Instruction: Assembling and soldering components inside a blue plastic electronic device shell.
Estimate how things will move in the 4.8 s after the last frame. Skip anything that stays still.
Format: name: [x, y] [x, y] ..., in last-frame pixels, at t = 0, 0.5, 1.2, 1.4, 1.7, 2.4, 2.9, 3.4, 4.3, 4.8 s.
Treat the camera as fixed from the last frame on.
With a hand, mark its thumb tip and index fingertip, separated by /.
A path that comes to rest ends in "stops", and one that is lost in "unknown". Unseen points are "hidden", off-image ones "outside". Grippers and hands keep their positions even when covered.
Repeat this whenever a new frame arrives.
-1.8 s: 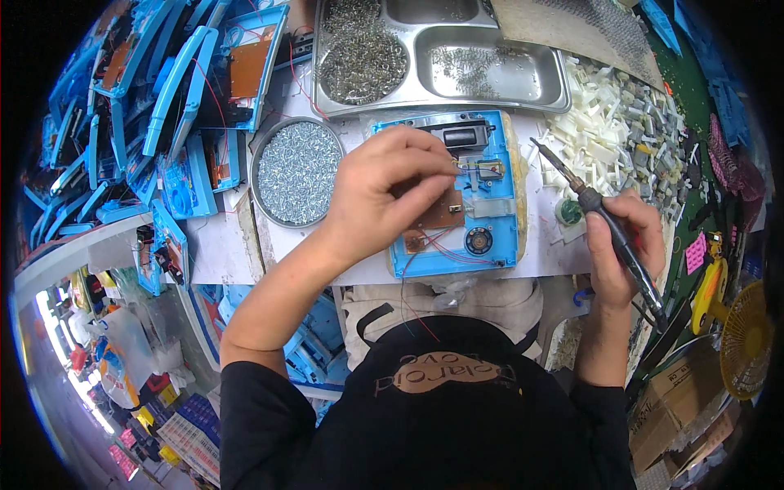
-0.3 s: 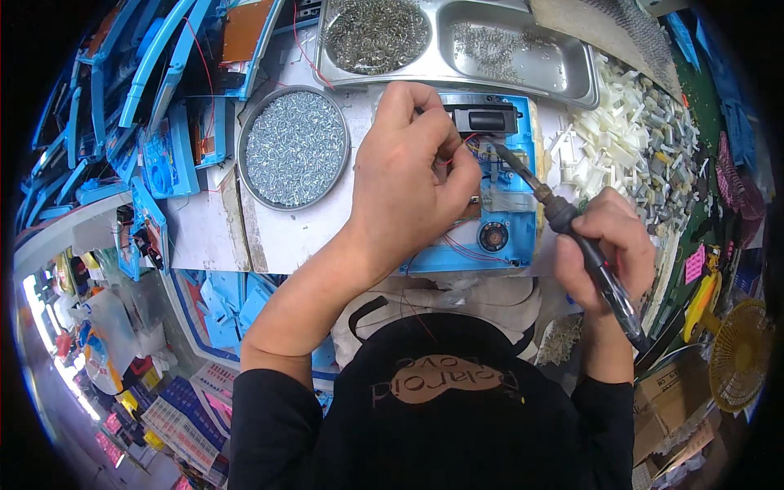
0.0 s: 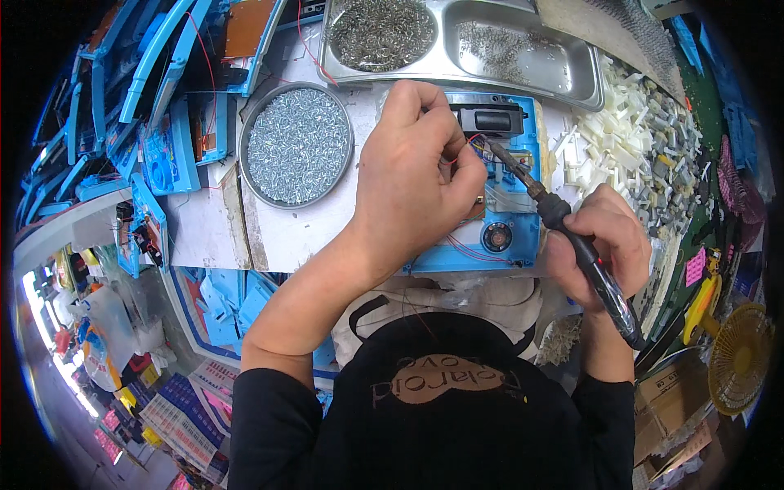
black soldering iron: [565, 223] [560, 219] [574, 225] [574, 224] [568, 215] [563, 208] [577, 221] [593, 229] [558, 156] [606, 210]
thin red wire: [467, 143] [464, 146] [465, 145] [467, 145] [465, 147] [464, 147] [464, 146] [461, 146] [440, 143] [440, 143]
silver solder wire: hidden hidden hidden hidden hidden hidden hidden hidden [516, 182] [507, 196]
left hand: [462, 147]/[455, 148] [460, 146]/[453, 144] [462, 147]/[455, 145] [465, 151]/[454, 150] [464, 154]/[450, 150] [465, 153]/[448, 149] [466, 152]/[448, 147] [463, 151]/[446, 148] [503, 188]/[499, 178] [492, 202]/[498, 192]
right hand: [543, 228]/[572, 215] [539, 225]/[565, 215] [553, 229]/[580, 219] [555, 230]/[581, 217] [554, 222]/[575, 207] [550, 214]/[568, 199] [564, 230]/[586, 214] [579, 235]/[605, 223] [523, 195]/[560, 137] [580, 230]/[611, 195]

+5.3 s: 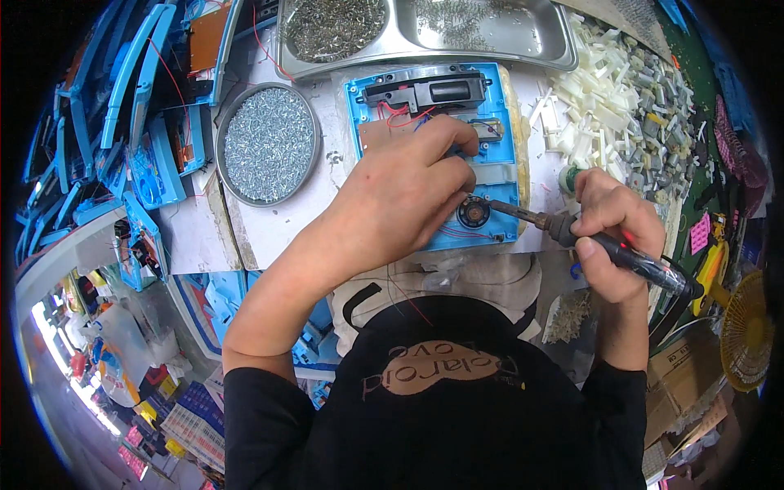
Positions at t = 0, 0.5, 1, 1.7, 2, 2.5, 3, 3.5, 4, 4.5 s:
black soldering iron: [582, 235] [575, 231] [599, 227] [583, 231] [579, 233] [685, 248] [757, 232] hidden hidden hidden
silver solder wire: [470, 195] [469, 196] [471, 195] hidden hidden hidden [437, 177] [448, 175] hidden hidden
left hand: [455, 195]/[462, 185] [456, 194]/[460, 184] [454, 196]/[460, 186] [453, 202]/[465, 192] [454, 202]/[462, 193] [453, 206]/[458, 191] [428, 210]/[454, 190] [423, 200]/[435, 180] [449, 162]/[457, 143] [458, 164]/[477, 138]
right hand: [576, 245]/[583, 229] [564, 238]/[570, 221] [594, 238]/[599, 218] [573, 239]/[585, 222] [568, 238]/[576, 221] [694, 258]/[693, 244] [763, 220]/[761, 221] [608, 163]/[611, 147] [496, 132]/[524, 133] [510, 133]/[519, 129]

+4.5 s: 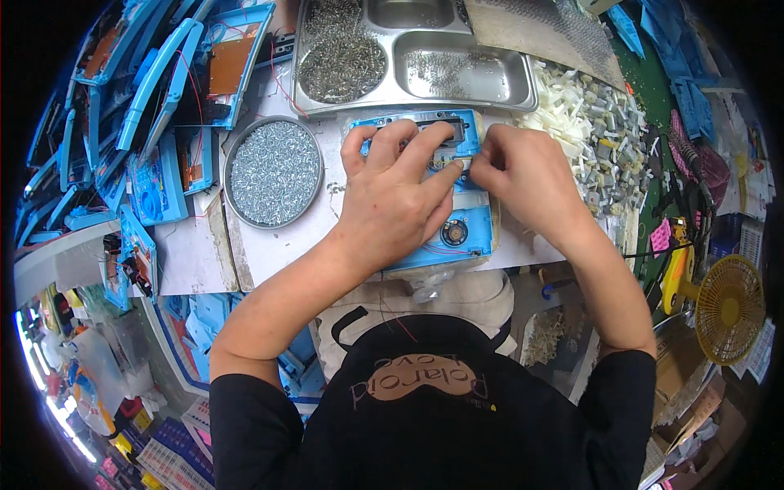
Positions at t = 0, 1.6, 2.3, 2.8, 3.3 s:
blue plastic back cover: hidden hidden [425, 102] [436, 182] [422, 188]
left hand: [439, 194]/[455, 171] [440, 161]/[440, 136] [399, 146]/[399, 104] [414, 226]/[359, 145] [394, 241]/[350, 183]
right hand: [482, 167]/[489, 162] [646, 51]/[646, 36] [607, 97]/[585, 45] [497, 241]/[505, 187] [478, 242]/[470, 178]

